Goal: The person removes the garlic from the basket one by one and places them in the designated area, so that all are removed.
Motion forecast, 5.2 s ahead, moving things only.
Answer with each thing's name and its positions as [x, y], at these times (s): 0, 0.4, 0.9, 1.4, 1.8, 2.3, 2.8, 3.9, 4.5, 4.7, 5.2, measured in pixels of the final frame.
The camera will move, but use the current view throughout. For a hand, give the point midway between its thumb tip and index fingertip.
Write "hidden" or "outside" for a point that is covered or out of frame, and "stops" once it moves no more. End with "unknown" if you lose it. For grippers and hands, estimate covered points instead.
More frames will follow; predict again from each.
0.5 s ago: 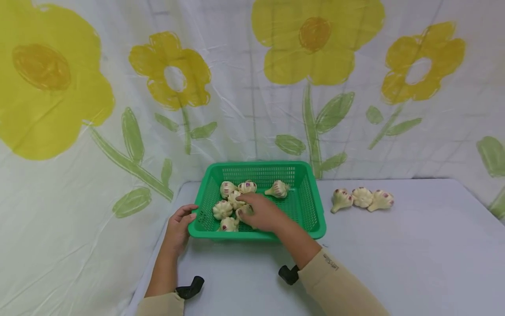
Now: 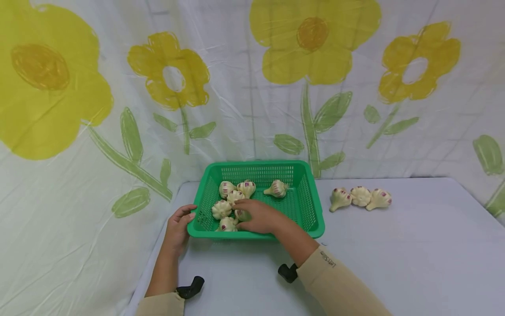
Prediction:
white garlic bulb with purple marks: [241, 214] [242, 215] [245, 215] [245, 217] [245, 218] [246, 219] stops
right hand: [231, 216] [233, 217] [237, 217] [240, 216] [243, 215] [240, 219] [241, 222] [237, 228] [238, 224] stops

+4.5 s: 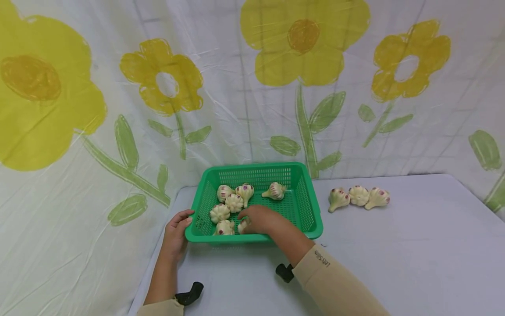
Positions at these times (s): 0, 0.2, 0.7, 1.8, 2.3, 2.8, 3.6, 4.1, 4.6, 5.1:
white garlic bulb with purple marks: [245, 226] [244, 226] [245, 225] [244, 221] [243, 219] [239, 217] [255, 200] [290, 193] [326, 188] [349, 198]
right hand: [236, 227] [236, 228] [240, 227] [238, 220] [238, 218] [233, 216] [250, 199] [286, 191] [323, 185] [347, 195]

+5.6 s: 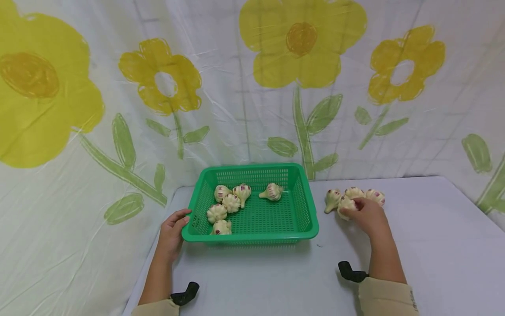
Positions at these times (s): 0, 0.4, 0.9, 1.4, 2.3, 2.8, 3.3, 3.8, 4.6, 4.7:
right hand: [344, 206] [343, 208] [342, 208] [340, 208] [340, 205] [321, 190] [253, 195] [212, 206] [215, 226] [215, 227]

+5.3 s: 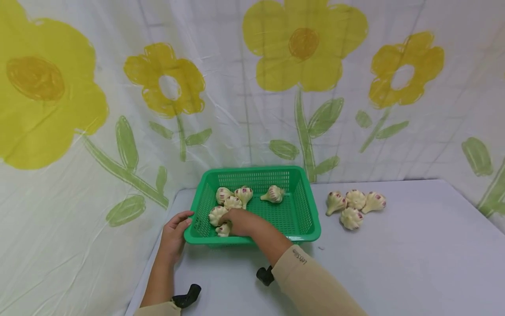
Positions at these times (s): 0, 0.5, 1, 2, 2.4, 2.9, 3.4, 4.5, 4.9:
white garlic bulb with purple marks: [224, 230] [226, 229] [227, 229] [225, 229] [219, 225] [217, 212] [225, 201] [303, 190] [337, 187]
white garlic bulb with purple marks: [218, 216] [218, 216] [218, 216] [218, 216] [216, 206] [214, 203] [218, 227] stops
right hand: [217, 230] [218, 231] [220, 230] [221, 232] [215, 229] [214, 212] [223, 202] [301, 192] [337, 187]

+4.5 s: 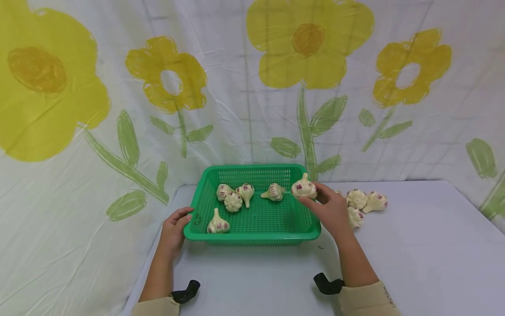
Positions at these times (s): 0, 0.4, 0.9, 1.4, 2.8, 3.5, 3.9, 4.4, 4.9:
white garlic bulb with purple marks: [304, 189] [339, 186] [380, 198] [387, 210] [378, 214] stops
right hand: [302, 191] [338, 187] [377, 197] [385, 209] [378, 209] [378, 209] [377, 209] [383, 205] [380, 192]

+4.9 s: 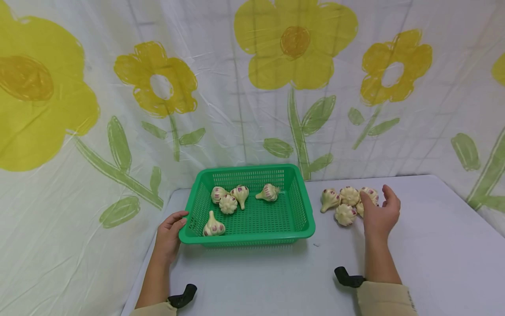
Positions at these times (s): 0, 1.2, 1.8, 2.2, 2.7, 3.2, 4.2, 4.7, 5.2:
white garlic bulb with purple marks: [214, 226] [214, 226] [214, 226] [214, 226] [211, 227] [212, 228] [213, 227] [211, 220] [208, 217]
right hand: [371, 188] [276, 204] [241, 207] [210, 215] [196, 226] [203, 228] [206, 227] [205, 219] [201, 218]

